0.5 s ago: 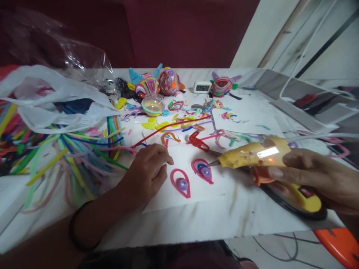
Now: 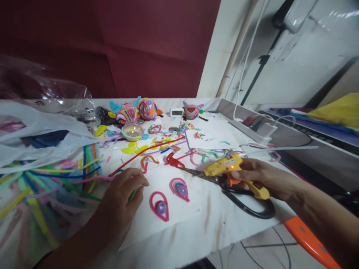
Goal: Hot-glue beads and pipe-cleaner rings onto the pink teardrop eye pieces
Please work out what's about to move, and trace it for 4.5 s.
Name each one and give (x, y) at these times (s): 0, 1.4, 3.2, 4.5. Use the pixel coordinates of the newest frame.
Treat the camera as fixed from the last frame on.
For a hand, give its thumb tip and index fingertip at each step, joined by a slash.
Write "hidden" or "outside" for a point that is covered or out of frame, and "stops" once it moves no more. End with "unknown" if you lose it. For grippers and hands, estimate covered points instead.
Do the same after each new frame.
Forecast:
yellow hot glue gun: (227, 165) (219, 169) stops
left hand: (141, 187)/(148, 187) (133, 189)/(144, 186) (137, 183)/(146, 186) (140, 184)/(147, 181)
right hand: (229, 175)/(229, 178) (203, 157)/(204, 166) (164, 154)/(160, 150) (172, 144)/(168, 147)

